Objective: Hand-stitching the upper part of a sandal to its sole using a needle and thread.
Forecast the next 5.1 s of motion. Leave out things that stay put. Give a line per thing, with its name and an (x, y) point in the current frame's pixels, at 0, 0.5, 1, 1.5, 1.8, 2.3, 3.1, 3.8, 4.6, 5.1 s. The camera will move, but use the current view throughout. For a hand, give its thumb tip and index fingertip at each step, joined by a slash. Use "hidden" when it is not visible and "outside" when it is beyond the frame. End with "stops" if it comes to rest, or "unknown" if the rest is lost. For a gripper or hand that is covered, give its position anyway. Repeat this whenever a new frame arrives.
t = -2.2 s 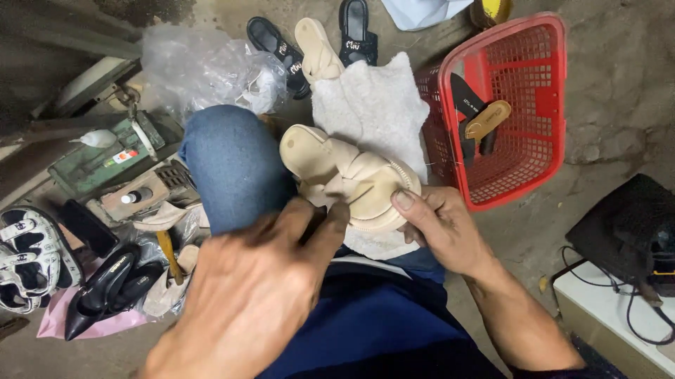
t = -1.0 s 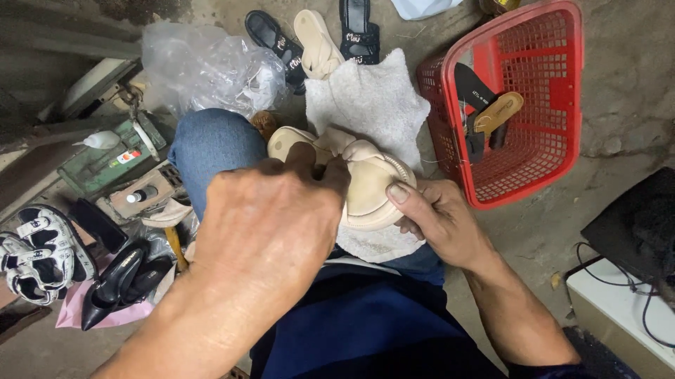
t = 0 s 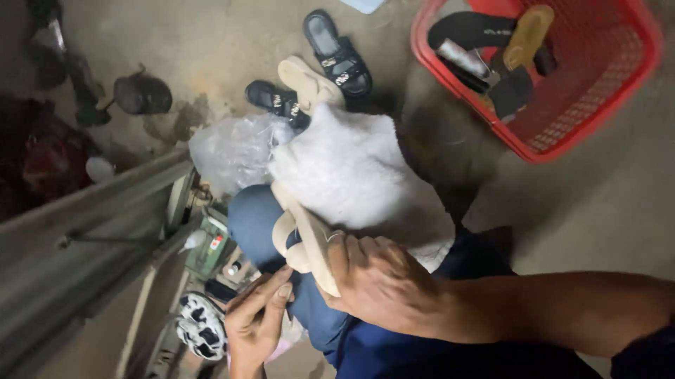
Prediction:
beige cross-strap sandal: (306, 238) (310, 225) (306, 220) (307, 212) (304, 211) (308, 203) (305, 208) (294, 234) (304, 268) (304, 261)
wooden-handled stitching awl: (272, 293) (268, 281) (273, 273) (273, 275) (264, 282) (294, 271) (277, 272) (262, 290) (267, 300) (271, 298)
white thread: hidden hidden hidden hidden hidden hidden hidden hidden (315, 255) (313, 231)
left hand: (290, 292)/(288, 271) (289, 284)/(291, 258) (288, 275)/(290, 247) (297, 268)/(298, 242) (292, 260)/(294, 234) (293, 278)/(298, 245) (296, 267)/(300, 236) (288, 274)/(282, 258) (290, 294)/(283, 278) (291, 280)/(280, 270)
right hand: (324, 269)/(343, 233) (329, 266)/(343, 228) (331, 257)/(342, 219) (331, 249)/(342, 212) (331, 244)/(342, 207) (339, 247)/(340, 214) (341, 261)/(343, 221) (327, 258)/(324, 230) (335, 262)/(327, 256) (328, 280)/(333, 232)

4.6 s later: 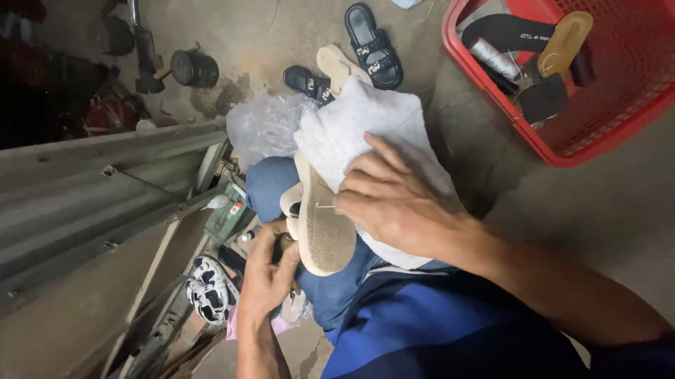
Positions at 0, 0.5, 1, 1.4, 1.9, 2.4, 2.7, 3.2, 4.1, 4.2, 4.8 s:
beige cross-strap sandal: (317, 216) (318, 210) (316, 188) (313, 186) (323, 197) (314, 199) (316, 201) (313, 197) (306, 198) (306, 198) (315, 192)
wooden-handled stitching awl: (281, 246) (284, 246) (287, 242) (273, 239) (287, 230) (297, 235) (296, 250) (304, 247) (301, 271) (300, 270) (317, 258)
white thread: (329, 206) (329, 184) (329, 184) (329, 184) (329, 184) (335, 195) (334, 204) (332, 198) (325, 240) (325, 241) (339, 225)
left hand: (302, 244)/(297, 230) (304, 234)/(295, 222) (306, 233)/(299, 226) (296, 219)/(296, 212) (305, 226)/(300, 215) (316, 237)/(305, 222) (320, 236)/(295, 242) (323, 233)/(304, 236) (326, 257)/(304, 253) (327, 257)/(293, 241) (333, 244)/(311, 232)
right hand: (347, 209)/(340, 201) (338, 219)/(347, 177) (334, 230)/(341, 188) (341, 218)/(342, 185) (356, 182)/(351, 169) (348, 204)/(333, 184) (354, 208)/(335, 199) (347, 212)/(328, 203) (355, 238)/(346, 219) (344, 252)/(338, 239) (355, 253)/(342, 221)

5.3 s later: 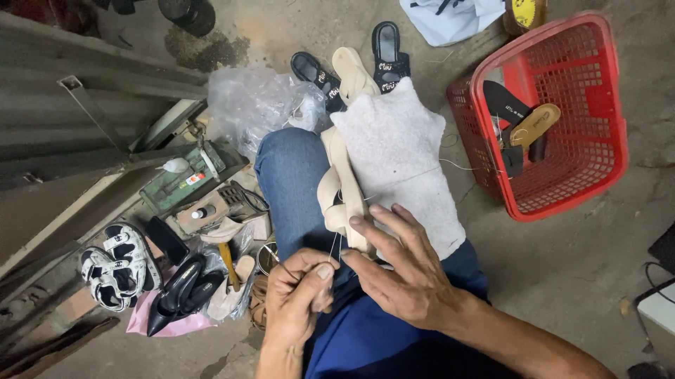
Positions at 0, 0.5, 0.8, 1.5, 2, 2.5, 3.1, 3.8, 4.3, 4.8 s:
beige cross-strap sandal: (343, 189) (344, 184) (343, 182) (354, 180) (344, 178) (345, 177) (343, 177) (340, 174) (336, 174) (351, 173)
wooden-handled stitching awl: (301, 284) (333, 301) (314, 287) (310, 244) (319, 222) (315, 222) (314, 234) (303, 222) (275, 243) (287, 225)
white thread: (335, 246) (340, 248) (347, 246) (396, 170) (396, 162) (400, 156) (401, 156) (403, 156) (402, 157) (429, 175)
left hand: (326, 269)/(334, 264) (323, 260)/(333, 254) (333, 270)/(343, 258) (311, 258)/(315, 234) (325, 210)/(317, 203) (333, 215)/(318, 207) (322, 232)/(315, 227) (322, 220)/(311, 209) (288, 244)/(279, 222) (313, 219)/(307, 202)
right hand: (355, 264)/(345, 252) (345, 258)/(334, 233) (338, 248)/(339, 240) (390, 212)/(382, 167) (382, 207)/(389, 171) (387, 200)/(397, 178) (384, 200)/(389, 166) (384, 199)/(396, 179) (376, 204)/(386, 171) (388, 242)/(390, 239)

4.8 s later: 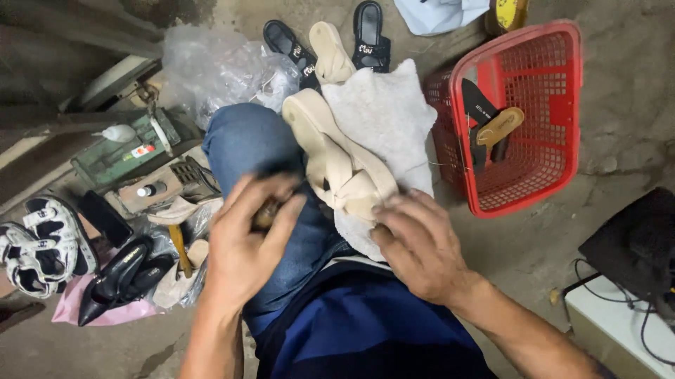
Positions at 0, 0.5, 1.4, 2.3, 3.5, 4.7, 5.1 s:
beige cross-strap sandal: (340, 158) (355, 167) (346, 149) (333, 161) (334, 171) (344, 162) (352, 173)
wooden-handled stitching awl: (268, 211) (350, 162) (321, 178) (297, 244) (291, 261) (241, 243) (339, 214)
white thread: (413, 168) (413, 168) (347, 169) (339, 213) (330, 224) hidden hidden
left hand: (299, 205)/(293, 186) (347, 168)/(355, 152) (333, 185)/(346, 181) (322, 240)/(327, 220) (318, 256)/(327, 248) (258, 273)/(248, 237) (317, 253)/(333, 219)
right hand: (373, 233)/(377, 230) (370, 232)/(372, 228) (356, 211)/(361, 200) (363, 246)/(354, 228) (382, 200)/(370, 168) (365, 218)/(380, 166) (386, 209)/(379, 172)

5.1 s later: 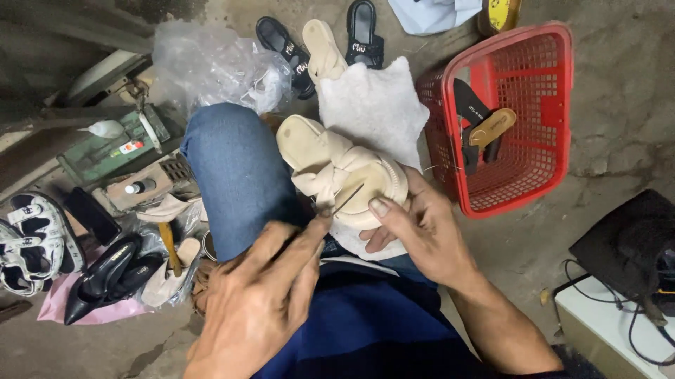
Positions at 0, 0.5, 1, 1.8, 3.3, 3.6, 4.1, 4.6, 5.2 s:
beige cross-strap sandal: (343, 172) (347, 167) (343, 166) (333, 175) (330, 181) (335, 182) (330, 179) (318, 180) (323, 183)
wooden-handled stitching awl: (329, 214) (329, 202) (323, 200) (300, 220) (282, 204) (286, 204) (265, 207) (252, 193) (252, 208)
white thread: hidden hidden hidden hidden hidden hidden (364, 185) (351, 179) (350, 181)
left hand: (307, 253)/(322, 219) (316, 223)/(333, 191) (327, 220)/(335, 184) (298, 235)/(313, 198) (280, 213)/(316, 180) (290, 210)/(315, 182) (290, 212)/(299, 190) (272, 194)/(275, 181) (274, 195)/(272, 200)
right hand: (377, 208)/(371, 170) (392, 198)/(378, 173) (391, 196)/(377, 168) (343, 211)/(366, 186) (337, 213)/(367, 185) (344, 212)/(368, 187) (336, 215)/(364, 181) (313, 213)/(341, 180) (331, 211)/(355, 178)

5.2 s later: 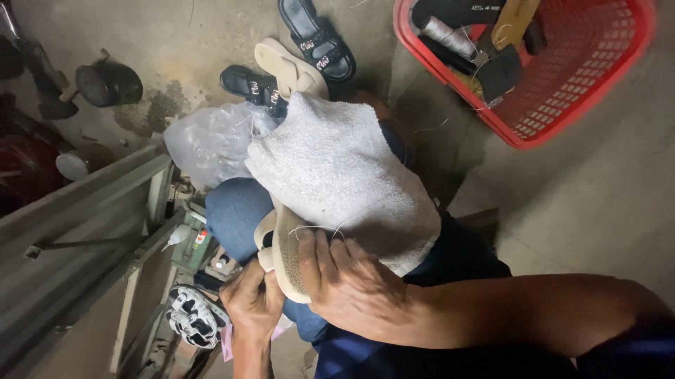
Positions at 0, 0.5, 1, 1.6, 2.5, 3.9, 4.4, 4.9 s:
beige cross-strap sandal: (287, 251) (294, 245) (308, 244) (297, 239) (271, 251) (305, 235) (307, 230) (300, 236)
wooden-handled stitching awl: (262, 284) (259, 294) (275, 287) (277, 277) (291, 273) (311, 299) (271, 323) (303, 314)
white thread: (314, 228) (328, 222) (332, 233) (297, 260) (292, 241) hidden (279, 292) (288, 270)
left hand: (275, 260)/(276, 266) (273, 276)/(270, 269) (287, 264)/(284, 260) (283, 265)/(278, 261) (308, 266)/(287, 255) (314, 279)/(297, 274) (293, 304)/(287, 311) (302, 297)/(277, 278)
right hand: (313, 264)/(313, 229) (328, 276)/(321, 231) (357, 286)/(354, 242) (344, 293)/(337, 298) (321, 275)/(261, 258) (367, 279)/(309, 225) (357, 265)/(313, 232) (340, 273)/(309, 231)

